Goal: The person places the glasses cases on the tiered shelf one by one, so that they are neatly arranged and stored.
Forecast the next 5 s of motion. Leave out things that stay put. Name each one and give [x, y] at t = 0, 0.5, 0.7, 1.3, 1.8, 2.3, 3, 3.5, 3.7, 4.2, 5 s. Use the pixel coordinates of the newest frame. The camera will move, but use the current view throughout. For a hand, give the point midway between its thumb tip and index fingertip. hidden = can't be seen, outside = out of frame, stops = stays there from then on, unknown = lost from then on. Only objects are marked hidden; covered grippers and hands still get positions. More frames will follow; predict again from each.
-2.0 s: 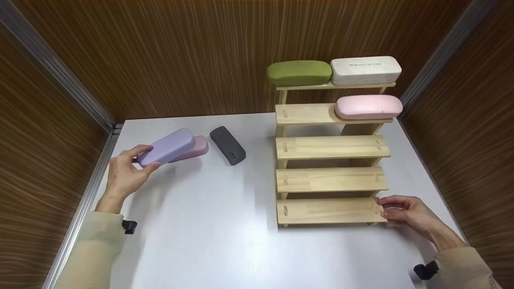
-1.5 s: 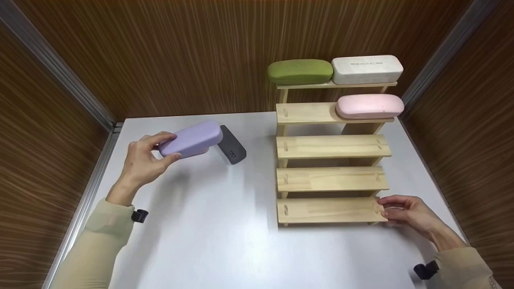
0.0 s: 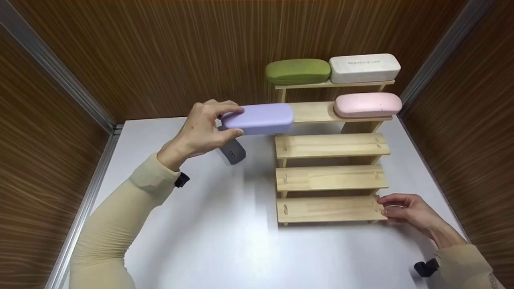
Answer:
lavender glasses case: [258, 120] [279, 114] [286, 110] [300, 108] stops
left hand: [247, 121] [269, 114] [276, 111] [292, 109] [294, 109] [294, 107] [281, 108] [259, 113] [248, 117] [230, 131] [232, 141]

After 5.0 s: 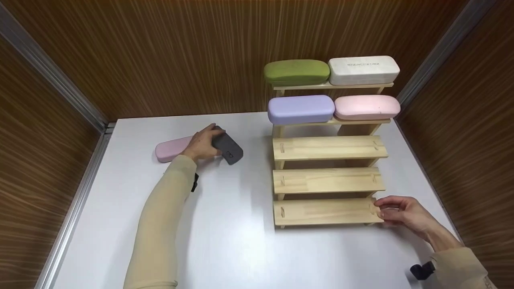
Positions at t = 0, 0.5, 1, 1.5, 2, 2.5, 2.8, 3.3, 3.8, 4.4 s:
dark gray glasses case: [226, 145] [230, 146] [235, 144] [234, 145] [229, 149] [221, 147] [223, 143] [229, 142] [261, 154] [306, 148]
left hand: [228, 141] [229, 144] [229, 147] [231, 147] [225, 148] [217, 148] [218, 144] [222, 143] [252, 152] [297, 146]

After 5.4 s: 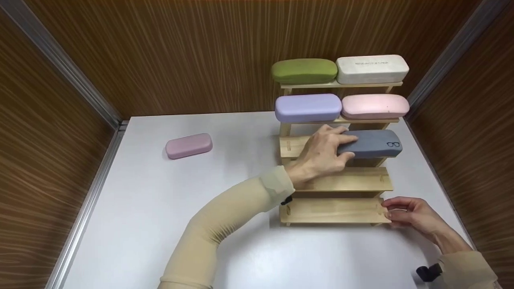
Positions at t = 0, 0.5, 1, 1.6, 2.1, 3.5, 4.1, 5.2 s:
left hand: [359, 145] [370, 141] [371, 143] [359, 145] [325, 154] [191, 146] [181, 142] [185, 146]

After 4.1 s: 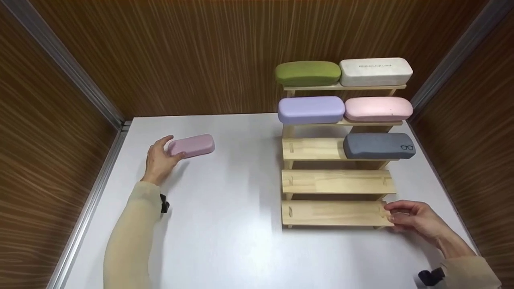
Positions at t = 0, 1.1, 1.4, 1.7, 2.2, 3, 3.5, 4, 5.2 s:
mauve pink glasses case: [191, 147] [192, 146] [193, 146] [193, 146] [195, 146] [201, 144] [224, 145] [251, 149] [309, 146]
left hand: [184, 143] [187, 147] [188, 148] [189, 149] [190, 148] [196, 146] [217, 145] [243, 150] [300, 143]

